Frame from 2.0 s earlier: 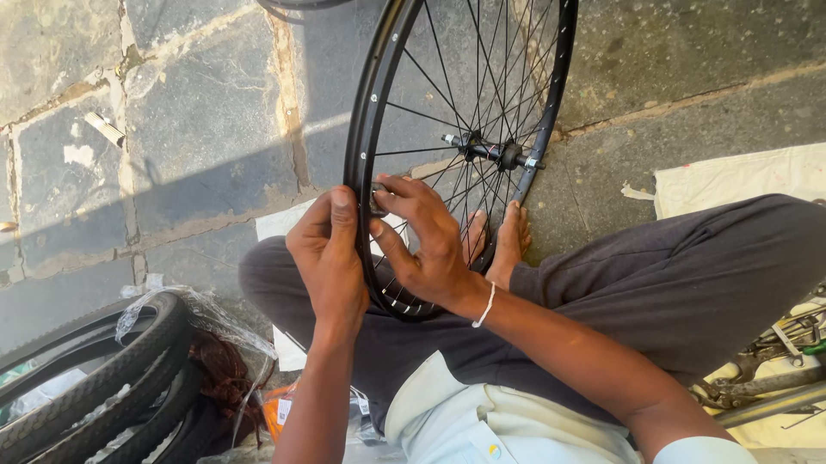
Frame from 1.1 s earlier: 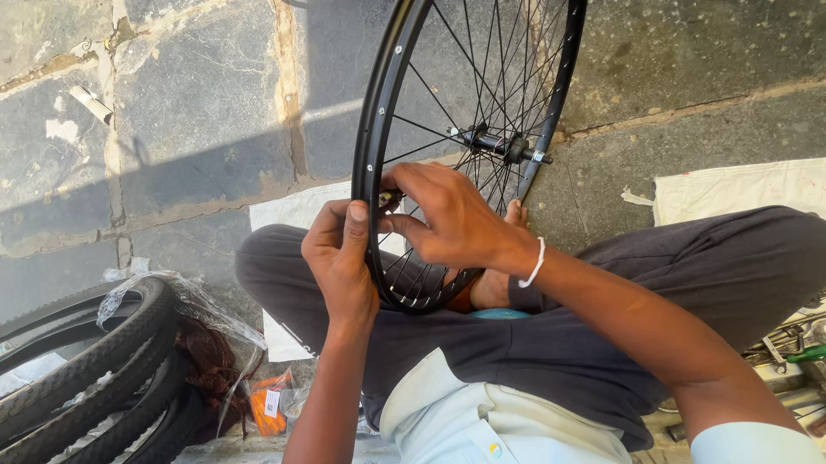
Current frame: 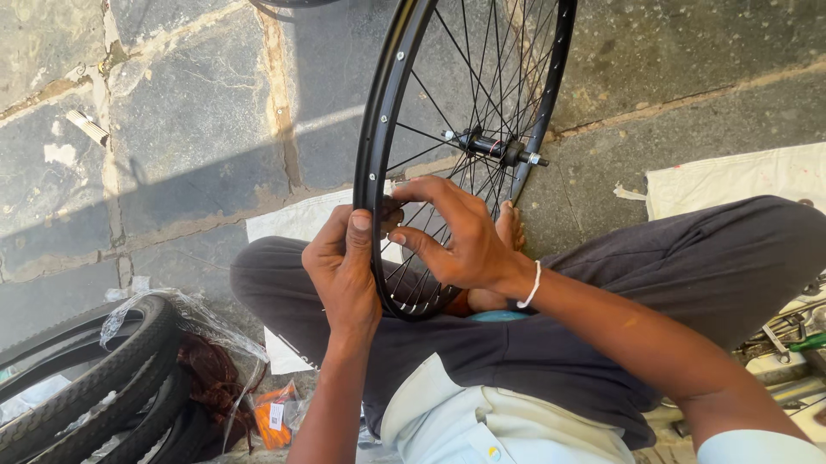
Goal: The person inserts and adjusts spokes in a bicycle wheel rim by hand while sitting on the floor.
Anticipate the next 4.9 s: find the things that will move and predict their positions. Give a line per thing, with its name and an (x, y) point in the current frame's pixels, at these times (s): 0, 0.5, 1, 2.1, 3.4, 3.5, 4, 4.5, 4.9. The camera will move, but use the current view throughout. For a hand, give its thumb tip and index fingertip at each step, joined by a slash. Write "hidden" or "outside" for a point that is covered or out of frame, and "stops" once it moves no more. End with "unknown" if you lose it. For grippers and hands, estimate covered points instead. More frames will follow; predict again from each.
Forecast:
black spoked bicycle wheel: (475, 142) (472, 141) (462, 141) (466, 140) (458, 148) (462, 148) (453, 147) (463, 142) (468, 143)
round metal spoke wrench: (390, 213) (382, 226) (396, 192) (383, 208) (370, 234) (375, 237) (396, 202) (368, 231) (372, 233)
left hand: (360, 219)/(382, 214) (350, 218)/(368, 218) (331, 177)/(350, 206) (315, 193)/(353, 207) (334, 238)/(369, 258) (340, 231)/(371, 251) (327, 207)/(337, 243) (337, 234)/(350, 239) (340, 230)/(366, 245)
right hand: (391, 236)/(393, 186) (388, 217)/(382, 204) (394, 216)/(402, 193) (382, 231)/(393, 209) (375, 260)/(373, 224) (377, 255)/(377, 225) (394, 224)/(399, 191) (370, 255)/(354, 211) (379, 254)/(380, 230)

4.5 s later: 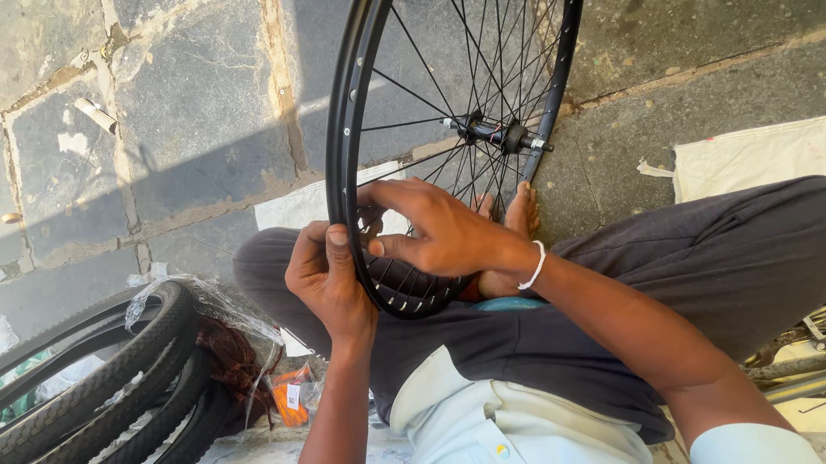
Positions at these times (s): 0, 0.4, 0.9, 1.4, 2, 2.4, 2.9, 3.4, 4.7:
black spoked bicycle wheel: (470, 126) (474, 128) (465, 138) (467, 136) (463, 139) (464, 138) (466, 137) (467, 139) (440, 147)
round metal spoke wrench: (369, 226) (372, 229) (407, 202) (372, 232) (374, 235) (390, 229) (368, 233) (371, 241) (615, 171)
left hand: (336, 231)/(351, 234) (338, 227)/(367, 241) (340, 224)/(363, 245) (337, 228)/(361, 227) (332, 192)/(357, 214) (338, 245)/(362, 247) (340, 246)/(354, 237) (344, 244)/(356, 231) (348, 170)/(298, 121)
right hand: (373, 250)/(354, 205) (381, 250)/(381, 226) (404, 222)/(410, 187) (374, 218)/(367, 209) (376, 257)/(376, 229) (393, 250)/(398, 215) (376, 257)/(362, 218) (368, 262)/(371, 232) (622, 144)/(611, 158)

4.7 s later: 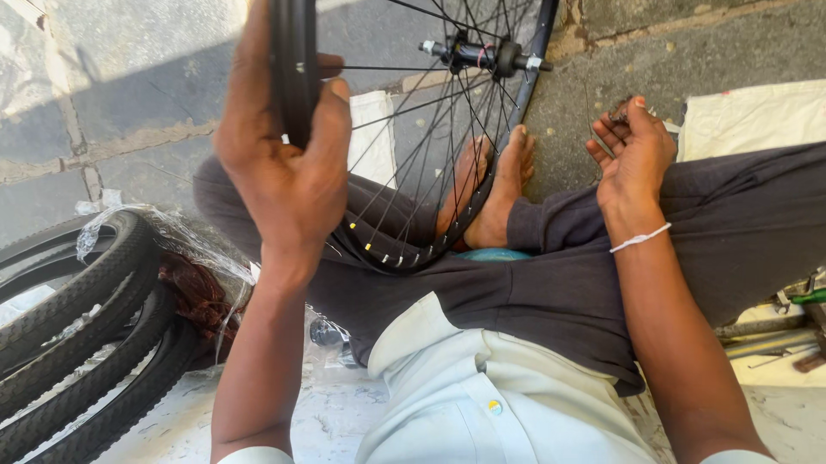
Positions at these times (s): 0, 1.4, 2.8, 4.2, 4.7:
black spoked bicycle wheel: (452, 58) (429, 69) (448, 58) (448, 50) (461, 39)
round metal spoke wrench: (627, 119) hidden (377, 170) (349, 170) (381, 145)
left hand: (333, 80)/outside (326, 114)/(248, 24) (299, 192)/(300, 157) (305, 180)/(316, 177) (317, 175)/(348, 196)
right hand: (641, 87)/(625, 104) (603, 88)/(597, 102) (378, 204)/(392, 155) (353, 171)/(352, 143) (380, 170)/(385, 129)

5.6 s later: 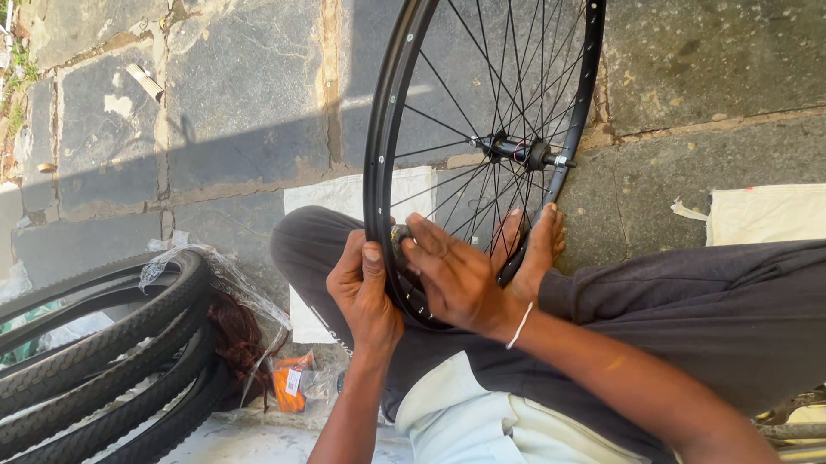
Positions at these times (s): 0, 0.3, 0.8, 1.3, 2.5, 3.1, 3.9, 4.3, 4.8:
black spoked bicycle wheel: (498, 147) (495, 146) (496, 145) (494, 146) (506, 147) (512, 148) (517, 145) (517, 146) (511, 145)
round metal spoke wrench: (401, 240) (402, 238) (400, 232) (397, 243) (404, 236) (422, 226) (419, 224) (416, 233) (443, 191)
left hand: (373, 248)/(393, 240) (374, 240)/(394, 248) (375, 240)/(394, 235) (368, 239)/(387, 246) (377, 236)/(392, 232) (392, 227)/(365, 188) (383, 228)/(392, 227) (384, 228)/(404, 228) (374, 175)/(389, 206)
right hand: (417, 254)/(403, 230) (416, 245)/(416, 226) (406, 252)/(400, 200) (409, 247)/(401, 226) (409, 228)/(404, 217) (429, 258)/(412, 223) (427, 253)/(408, 203) (417, 223)/(414, 215) (440, 208)/(453, 187)

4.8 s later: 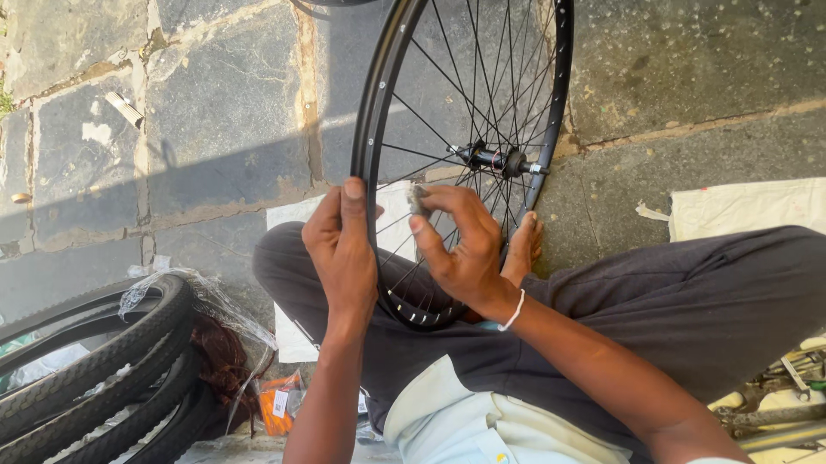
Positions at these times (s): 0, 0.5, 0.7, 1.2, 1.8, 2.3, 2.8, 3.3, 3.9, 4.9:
round metal spoke wrench: (418, 201) (380, 237) (374, 235) (406, 214) (390, 230) (408, 213) (390, 242) (392, 242) hidden (395, 237)
left hand: (351, 188)/(367, 218) (345, 242)/(357, 237) (349, 244)/(361, 241) (330, 201)/(369, 213) (360, 233)/(375, 240) (327, 195)/(369, 214) (360, 248)/(368, 249) (363, 246)/(383, 238) (362, 240)/(359, 239) (362, 245)/(367, 237)
right hand: (416, 217)/(426, 197) (385, 267)/(359, 224) (382, 248)/(374, 218) (405, 234)/(414, 212) (396, 248)/(395, 217) (408, 228)/(418, 212) (396, 269)/(367, 237) (394, 266)/(397, 236) (391, 241)/(380, 222) (396, 236)/(394, 220)

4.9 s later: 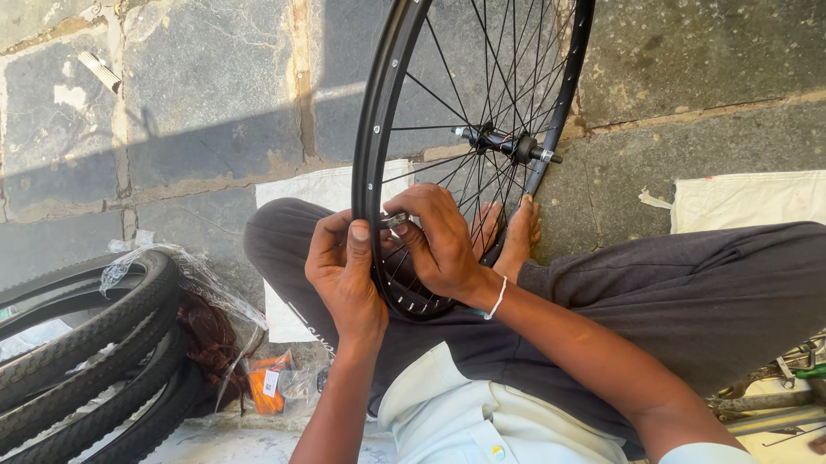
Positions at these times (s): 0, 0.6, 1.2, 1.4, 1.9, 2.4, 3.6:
round metal spoke wrench: (395, 220) (383, 220) (384, 216) (421, 196) (392, 226) (380, 220) hidden
left hand: (360, 228)/(365, 220) (353, 228)/(365, 228) (334, 204)/(367, 213) (340, 178)/(367, 207) (357, 223)/(373, 232) (348, 226)/(360, 236) (357, 255)/(364, 238)
right hand: (396, 220)/(394, 202) (384, 248)/(371, 208) (384, 247)/(390, 220) (414, 219)/(433, 188) (391, 253)/(381, 206) (389, 251)/(363, 216) (417, 247)/(407, 219)

